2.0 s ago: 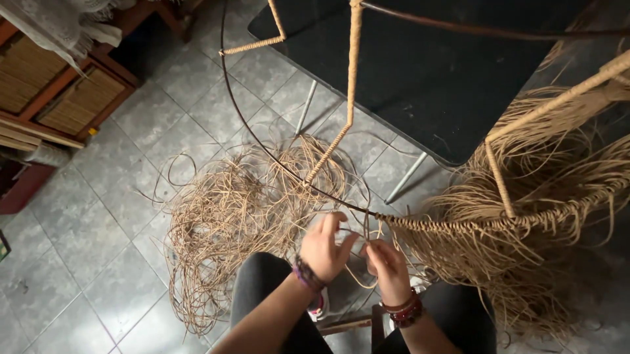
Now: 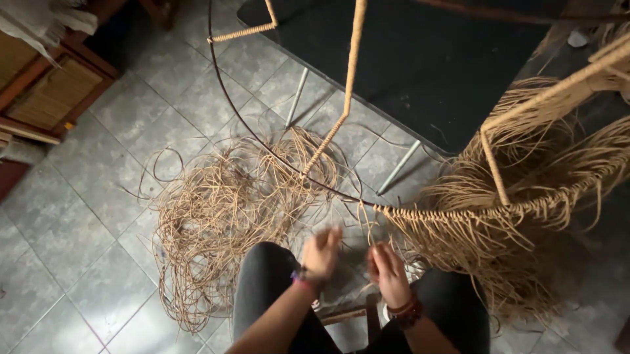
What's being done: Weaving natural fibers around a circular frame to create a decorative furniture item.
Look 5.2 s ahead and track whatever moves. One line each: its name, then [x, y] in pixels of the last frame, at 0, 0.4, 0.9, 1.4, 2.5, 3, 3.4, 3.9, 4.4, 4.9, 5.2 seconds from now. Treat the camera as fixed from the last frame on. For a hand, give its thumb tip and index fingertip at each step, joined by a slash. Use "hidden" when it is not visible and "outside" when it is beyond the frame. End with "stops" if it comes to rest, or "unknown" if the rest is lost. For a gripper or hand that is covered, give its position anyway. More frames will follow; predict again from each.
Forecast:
tan fiber strand: [366, 226] [378, 231] [374, 221] [389, 228] hidden hidden hidden hidden hidden hidden hidden
tan fiber strand: hidden hidden hidden hidden hidden [300, 203] [289, 202] [254, 220] [268, 266] [274, 256] [260, 228]
left hand: [347, 248]/[338, 242] [374, 213]/[378, 203] [368, 203]/[377, 204] [415, 249]/[413, 230] [290, 208]/[290, 202] [301, 212]/[301, 209] [289, 221]/[292, 220] [250, 248]/[246, 245] [241, 232]/[256, 222] [256, 271]/[269, 240] [303, 258]/[306, 257]
right hand: [376, 250]/[372, 260] [381, 270]/[382, 269] [396, 218]/[400, 206] [404, 222]/[402, 211] [291, 205]/[287, 191] [307, 210]/[304, 199] [294, 209]/[296, 202] [260, 214]/[258, 211] [281, 280]/[287, 296] [290, 269]/[299, 285] [324, 284]/[317, 260]

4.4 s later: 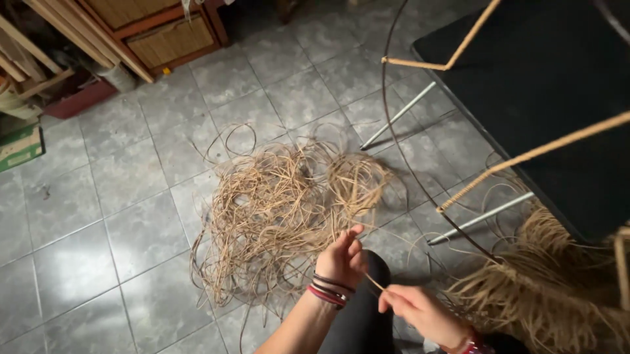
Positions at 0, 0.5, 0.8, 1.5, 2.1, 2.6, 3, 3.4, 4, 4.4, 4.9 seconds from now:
tan fiber strand: [368, 275] [393, 269] [369, 235] [385, 274] [377, 246] [431, 248] [465, 274] [503, 311] [491, 312] [481, 306] [482, 320]
left hand: [345, 232]/[361, 228] [382, 278]/[402, 253] [403, 281]/[408, 281] [320, 204]/[332, 213] [418, 315]/[416, 336] [409, 256]/[419, 246] [464, 307]/[458, 326] [471, 319]/[480, 321] [500, 344]/outside [479, 293]/[489, 292] [495, 298]/[506, 318]
right hand: [386, 294]/[385, 313] [398, 287]/[403, 306] [428, 315]/[417, 289] [428, 319]/[426, 322] [405, 247]/[383, 252] [438, 280]/[430, 287] [476, 296]/[445, 285] [497, 321]/[484, 343] [495, 324]/[461, 310] [467, 330]/[464, 352] [479, 346]/outside

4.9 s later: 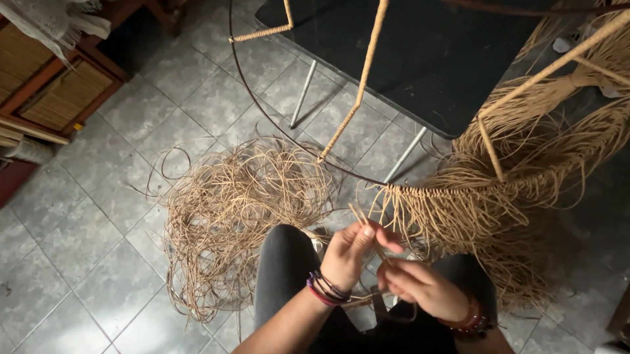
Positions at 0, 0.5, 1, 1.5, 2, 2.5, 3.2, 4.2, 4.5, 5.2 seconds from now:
tan fiber strand: [379, 251] [390, 271] [398, 240] [394, 259] [384, 266] [387, 268] [383, 253] [335, 168] [332, 174] [373, 209]
left hand: [372, 229]/[387, 242] [373, 262]/[364, 261] [327, 240]/[320, 240] [362, 273]/[371, 259] [388, 286]/[385, 246] [394, 284]/[389, 227] [370, 255]/[366, 254] [363, 216]/[361, 191] [370, 211]/[356, 175] [381, 197]/[380, 204]
right hand: [390, 273]/[382, 287] [415, 270]/[411, 271] [480, 272]/[473, 274] [420, 273]/[427, 279] [390, 273]/[390, 269] [386, 266]/[388, 268] [394, 260]/[395, 257] [379, 179]/[380, 171] [369, 178]/[372, 179] [376, 227]/[383, 230]

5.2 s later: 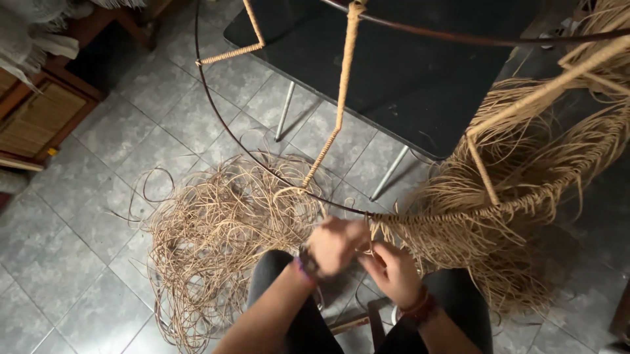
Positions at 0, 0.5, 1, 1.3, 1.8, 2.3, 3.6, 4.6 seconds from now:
tan fiber strand: [359, 241] [358, 236] [354, 235] [355, 229] [358, 234] [362, 246] [358, 253] [361, 229]
left hand: [367, 232]/[366, 239] [355, 233]/[351, 226] [350, 268]/[353, 287] [372, 259]/[366, 262] [378, 291]/[382, 303] [383, 312]/[369, 328] [340, 264]/[331, 259] [361, 177]/[352, 181]
right hand: [364, 258]/[372, 260] [372, 244]/[368, 240] [364, 245]/[365, 243] [370, 241]/[369, 239] [371, 240]/[368, 237] [371, 239]/[367, 238] [378, 241]/[368, 245] [373, 253]/[372, 256]

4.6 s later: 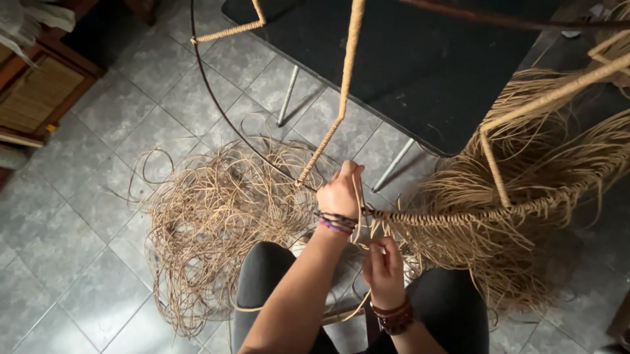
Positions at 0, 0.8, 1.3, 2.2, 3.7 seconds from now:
tan fiber strand: [360, 221] [356, 229] [358, 205] [356, 197] hidden
left hand: [362, 167]/[354, 171] [349, 245]/[355, 255] [349, 209]/[358, 205] [325, 226]/[323, 223] [248, 225]/[260, 231]
right hand: [372, 246]/[370, 249] [367, 247]/[370, 242] [369, 211]/[372, 204] [317, 254]/[313, 242] [305, 247]/[314, 266]

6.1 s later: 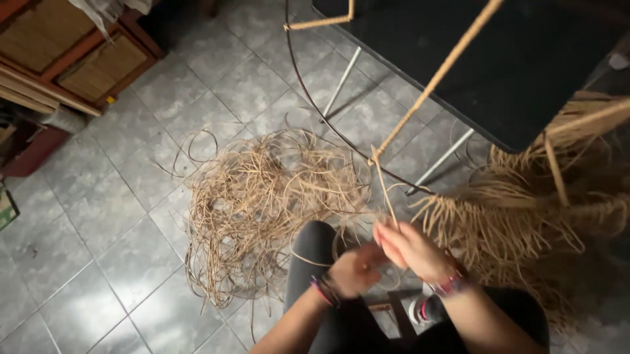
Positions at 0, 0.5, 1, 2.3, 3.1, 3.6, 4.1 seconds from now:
tan fiber strand: [390, 211] [403, 232] [446, 240] [454, 271] [446, 294] [432, 272] [427, 262]
left hand: [380, 261]/[383, 256] [425, 292]/[415, 300] [434, 256]/[437, 274] [444, 255]/[417, 276] [424, 302]/[433, 239] [384, 269]/[389, 232] [373, 267]/[365, 247]
right hand: [382, 232]/[374, 237] [408, 229]/[389, 237] [444, 256]/[424, 243] [477, 290]/[464, 295] [484, 307]/[478, 300] [499, 306]/[495, 300] [488, 291]/[491, 292]

